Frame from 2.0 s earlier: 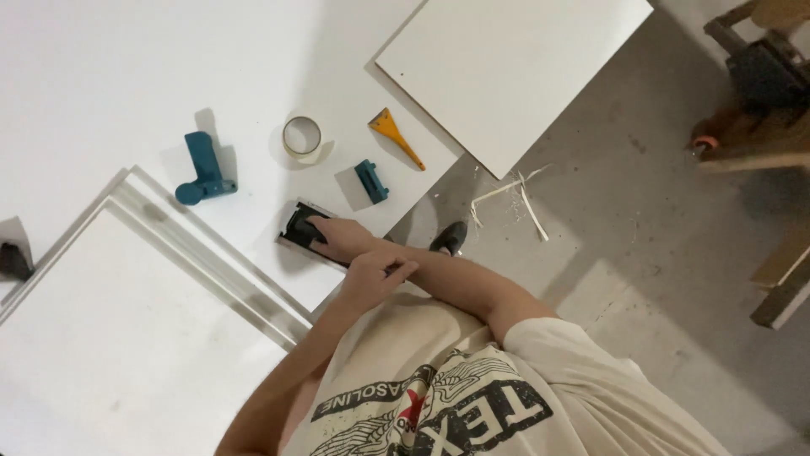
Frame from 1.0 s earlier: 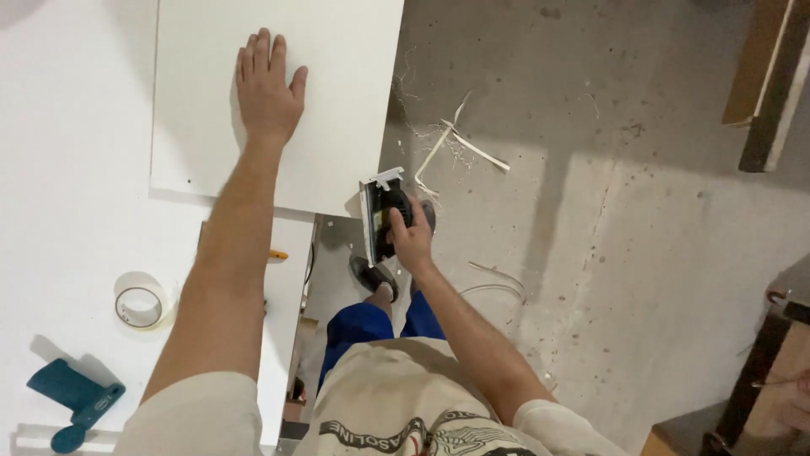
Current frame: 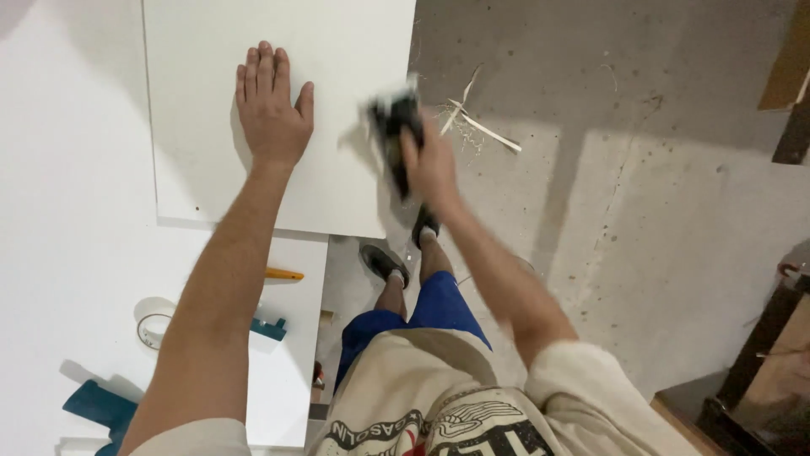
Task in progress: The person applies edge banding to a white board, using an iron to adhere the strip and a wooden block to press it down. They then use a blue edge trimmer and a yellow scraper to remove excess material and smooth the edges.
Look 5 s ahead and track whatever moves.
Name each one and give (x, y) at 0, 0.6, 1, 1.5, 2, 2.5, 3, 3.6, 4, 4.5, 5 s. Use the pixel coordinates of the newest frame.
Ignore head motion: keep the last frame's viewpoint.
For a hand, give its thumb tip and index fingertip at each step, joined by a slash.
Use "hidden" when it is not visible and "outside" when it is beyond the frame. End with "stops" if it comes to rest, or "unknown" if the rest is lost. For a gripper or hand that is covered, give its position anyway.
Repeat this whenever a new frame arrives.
black hand sanding block: (396, 139) (394, 208) (420, 80) (417, 33) (400, 110) (414, 143) (401, 198) (401, 160) (418, 90) (408, 123) (409, 116)
left hand: (308, 80)/(282, 48) (311, 81)/(283, 47) (316, 87)/(285, 50) (319, 87)/(286, 47) (316, 85)/(285, 48) (316, 83)/(285, 47) (317, 86)/(285, 54) (318, 88)/(286, 53) (320, 91)/(289, 52) (319, 96)/(287, 56) (319, 88)/(287, 49)
right hand: (407, 137)/(412, 118) (406, 190)/(411, 171) (427, 72)/(427, 72) (428, 8)/(432, 10) (408, 107)/(414, 89) (426, 125)/(429, 116) (413, 183)/(416, 171) (412, 157)/(415, 145) (432, 90)/(432, 87) (422, 96)/(424, 89) (423, 85)/(426, 80)

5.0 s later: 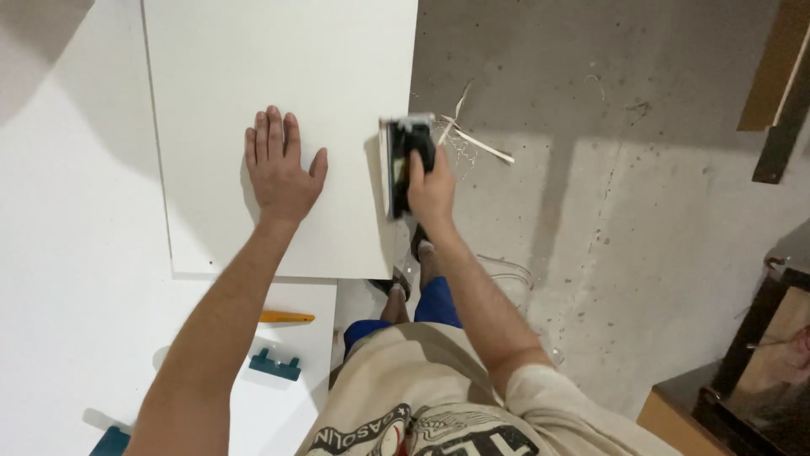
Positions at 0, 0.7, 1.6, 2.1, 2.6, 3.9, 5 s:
black hand sanding block: (408, 165) (422, 48) (421, 18) (410, 174) (397, 255) (394, 103) (382, 199)
right hand: (419, 137)/(422, 130) (442, 9)/(438, 10) outside (417, 183)/(422, 174) (405, 250)/(409, 231) (394, 152)/(399, 138) (384, 207)/(388, 188)

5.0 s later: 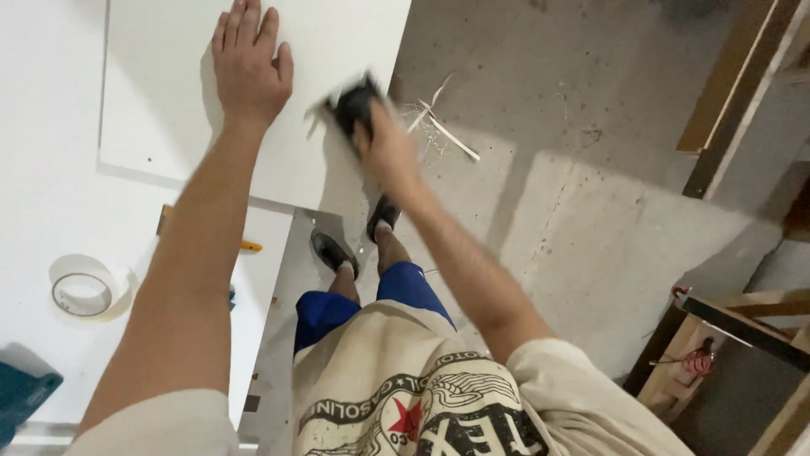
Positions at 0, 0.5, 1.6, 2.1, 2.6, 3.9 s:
black hand sanding block: (357, 117) (193, 348) (191, 360) stops
white board with small holes: (247, 57) (247, 57) (247, 19) (265, 18) (283, 127) (147, 455)
left hand: (282, 39)/(271, 3) (232, 263)/(218, 231) (363, 191)/(338, 181) (331, 172)/(319, 185) (391, 328)/(376, 309) outside
right hand: (359, 119)/(366, 101) (193, 379)/(186, 354) outside (382, 13)/outside (401, 105)/(385, 92) outside

